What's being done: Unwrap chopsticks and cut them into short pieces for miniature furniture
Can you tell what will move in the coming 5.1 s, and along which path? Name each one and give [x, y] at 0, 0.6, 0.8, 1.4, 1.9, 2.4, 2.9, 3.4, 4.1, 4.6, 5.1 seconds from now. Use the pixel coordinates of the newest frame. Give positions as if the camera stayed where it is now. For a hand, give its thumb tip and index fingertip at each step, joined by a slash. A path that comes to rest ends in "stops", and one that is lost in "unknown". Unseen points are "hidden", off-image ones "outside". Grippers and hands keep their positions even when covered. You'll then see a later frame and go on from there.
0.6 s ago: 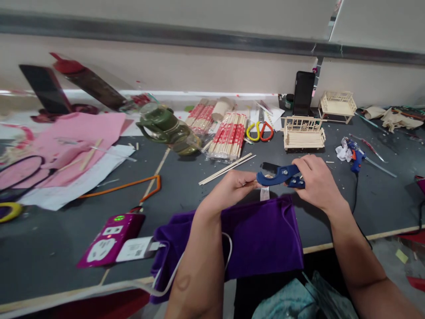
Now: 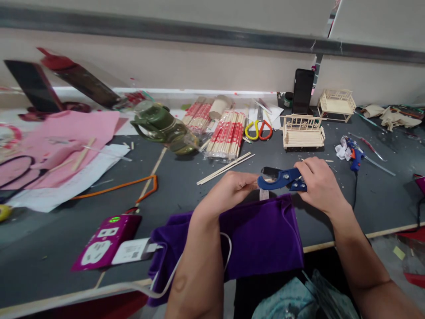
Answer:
blue pipe cutter: [282, 180] [280, 177] [283, 171] [297, 166] [295, 169] [297, 172] [301, 171] [299, 175] [298, 173] [296, 161] [299, 164]
bundle of wooden chopsticks: [256, 181] [254, 167] [243, 173] [245, 192] [234, 205] [226, 215] [229, 224] [218, 226] [235, 195] [237, 175] [250, 169]
left hand: [258, 185]/[266, 188] [257, 174]/[260, 176] [254, 173]/[255, 171] [274, 179]/[274, 177] [277, 188]/[280, 186] [275, 192]/[281, 192] [279, 200]/[284, 201] [276, 203]/[278, 205] [271, 184]/[273, 187] [252, 168]/[256, 170] [252, 167]/[255, 168]
right hand: [300, 181]/[294, 172] [295, 182]/[289, 170] [288, 178]/[286, 166] [297, 169]/[288, 177] [291, 178]/[292, 184] [301, 186]/[290, 185] [300, 189]/[298, 185] [304, 183]/[300, 161] [305, 182]/[304, 164] [293, 159]/[284, 166] [294, 162]/[287, 169]

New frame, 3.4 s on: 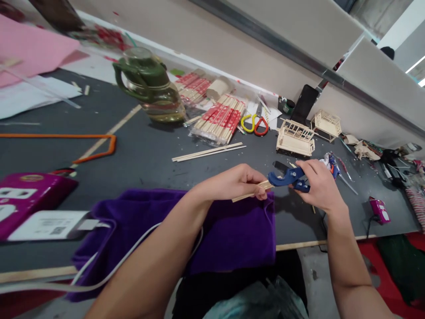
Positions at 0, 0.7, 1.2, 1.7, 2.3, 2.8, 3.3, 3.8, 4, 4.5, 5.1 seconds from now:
blue pipe cutter: [290, 177] [289, 175] [290, 164] [290, 168] stops
bundle of wooden chopsticks: [254, 191] [283, 165] [248, 159] [259, 159] [225, 165] stops
pair of wooden chopsticks: [209, 152] [209, 152] [209, 152] [209, 152] [212, 154] [212, 157] [225, 133] [256, 149] [256, 148] [240, 140] [230, 157]
left hand: [269, 196]/[268, 200] [264, 179]/[264, 183] [241, 161]/[243, 165] [240, 160]/[241, 163] [230, 153]/[227, 155] [218, 154]/[218, 157] [220, 135]/[219, 132] [256, 160]/[252, 158] [256, 160]/[253, 159] [230, 148]/[233, 146] [231, 163]/[230, 165]
right hand: [293, 185]/[294, 164] [294, 184]/[297, 168] [288, 161]/[277, 167] [287, 164]/[277, 170] [286, 165]/[277, 170] [286, 166]/[276, 171] [285, 166]/[275, 171] stops

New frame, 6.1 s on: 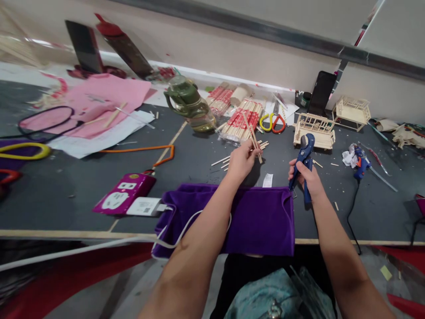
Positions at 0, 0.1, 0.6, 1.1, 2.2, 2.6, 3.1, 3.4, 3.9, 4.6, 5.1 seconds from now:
blue pipe cutter: [304, 160] [304, 160] [304, 160] [304, 155] [287, 166] [286, 166] [281, 166] [281, 163] [281, 162] [309, 151] [315, 155]
pair of wooden chopsticks: [253, 138] [254, 138] [259, 141] [269, 146] [272, 168] [271, 167] [261, 170] [260, 168] [254, 172] [244, 157] hidden
left hand: [260, 150]/[260, 150] [260, 151]/[259, 150] [263, 156]/[265, 153] [272, 162]/[273, 162] [270, 179]/[268, 184] [263, 177]/[266, 181] [251, 179]/[260, 181] [251, 179]/[260, 180] [251, 182]/[259, 181] [240, 161]/[245, 161] [245, 162]/[244, 160]
right hand: [297, 162]/[291, 164] [297, 162]/[291, 164] [297, 162]/[291, 164] [293, 165]/[296, 161] [291, 175]/[293, 161] [292, 175]/[292, 168] [281, 176]/[287, 174] [278, 173]/[286, 174] [278, 173]/[285, 174] [297, 160]/[299, 163] [304, 155]/[303, 157]

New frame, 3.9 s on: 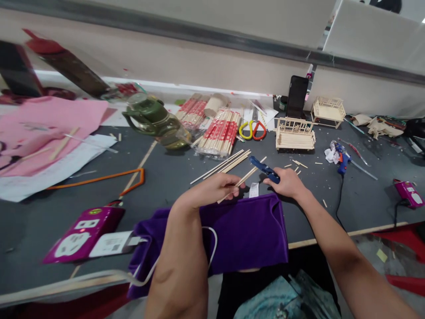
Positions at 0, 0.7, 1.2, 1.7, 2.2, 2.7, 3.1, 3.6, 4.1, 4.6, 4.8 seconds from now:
blue pipe cutter: [266, 169] [292, 154] [298, 158] [296, 158] [296, 158] stops
pair of wooden chopsticks: [238, 184] [226, 169] hidden hidden hidden hidden hidden hidden hidden hidden hidden
pair of wooden chopsticks: hidden hidden hidden hidden hidden hidden hidden [229, 165] [230, 155] [237, 151] [255, 156]
left hand: [236, 195]/[245, 192] [222, 174]/[228, 173] [229, 174]/[227, 173] [223, 168]/[222, 169] [222, 169]/[222, 170] [225, 169]/[224, 171] [226, 169]/[225, 172] [225, 171]/[225, 172] [229, 161]/[229, 164] [250, 163]/[247, 161] [259, 171]/[258, 171]
right hand: [264, 181]/[272, 180] [281, 165]/[283, 167] [287, 159]/[287, 161] [285, 160]/[286, 162] [284, 161]/[285, 162] [284, 162]/[285, 162] [284, 162]/[284, 162] stops

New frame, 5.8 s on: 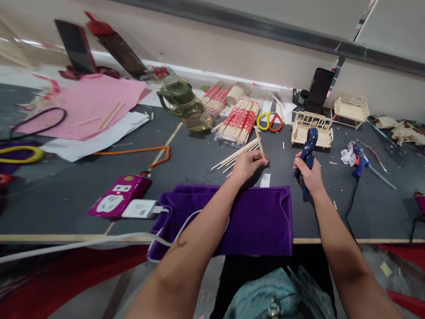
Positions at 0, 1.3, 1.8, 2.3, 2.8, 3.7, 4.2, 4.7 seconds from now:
blue pipe cutter: [308, 152] [312, 153] [316, 154] [314, 156] [314, 155] [298, 156] [291, 160] [290, 161]
pair of wooden chopsticks: [260, 145] [284, 171] [286, 177] [282, 173] [270, 151] [276, 156] [272, 161] [271, 163]
left hand: [268, 161]/[268, 161] [282, 195]/[280, 196] [288, 190]/[288, 190] [290, 176]/[287, 176] [276, 156]/[274, 156] [277, 162]/[278, 162] [272, 164]/[276, 168] [271, 165]/[274, 170]
right hand: [296, 158]/[297, 158] [295, 159]/[297, 156] [296, 158]/[302, 156] [292, 160]/[298, 158] [293, 159]/[298, 156] [298, 165]/[300, 154] [298, 168]/[298, 155] [299, 171]/[298, 156]

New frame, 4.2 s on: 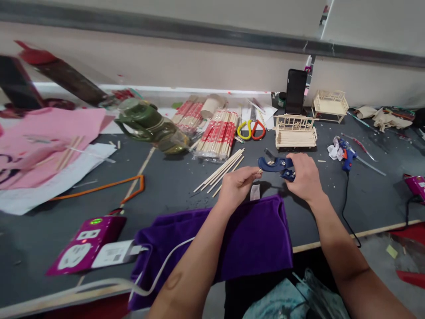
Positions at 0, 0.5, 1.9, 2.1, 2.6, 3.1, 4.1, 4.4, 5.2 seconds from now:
blue pipe cutter: [278, 167] [277, 167] [265, 171] [266, 170] [289, 165] [327, 151] [292, 160] stops
bundle of wooden chopsticks: [222, 169] [222, 169] [222, 169] [222, 169] [222, 169] [222, 169] [223, 167] [224, 168] [233, 169]
pair of wooden chopsticks: [258, 172] [257, 174] [241, 181] [240, 182] [230, 169] [232, 168] hidden hidden hidden
left hand: [259, 174]/[264, 178] [257, 176]/[262, 180] [244, 186]/[245, 187] [245, 185]/[245, 187] [227, 175]/[231, 176] [224, 174]/[226, 176] [231, 176]/[231, 177] [231, 176]/[231, 177] [227, 176]/[233, 174]
right hand: [286, 174]/[284, 160] [288, 176]/[284, 161] [264, 183]/[272, 182] [265, 181]/[273, 182] [282, 175]/[275, 176] [330, 146]/[321, 144] [281, 167]/[281, 164] stops

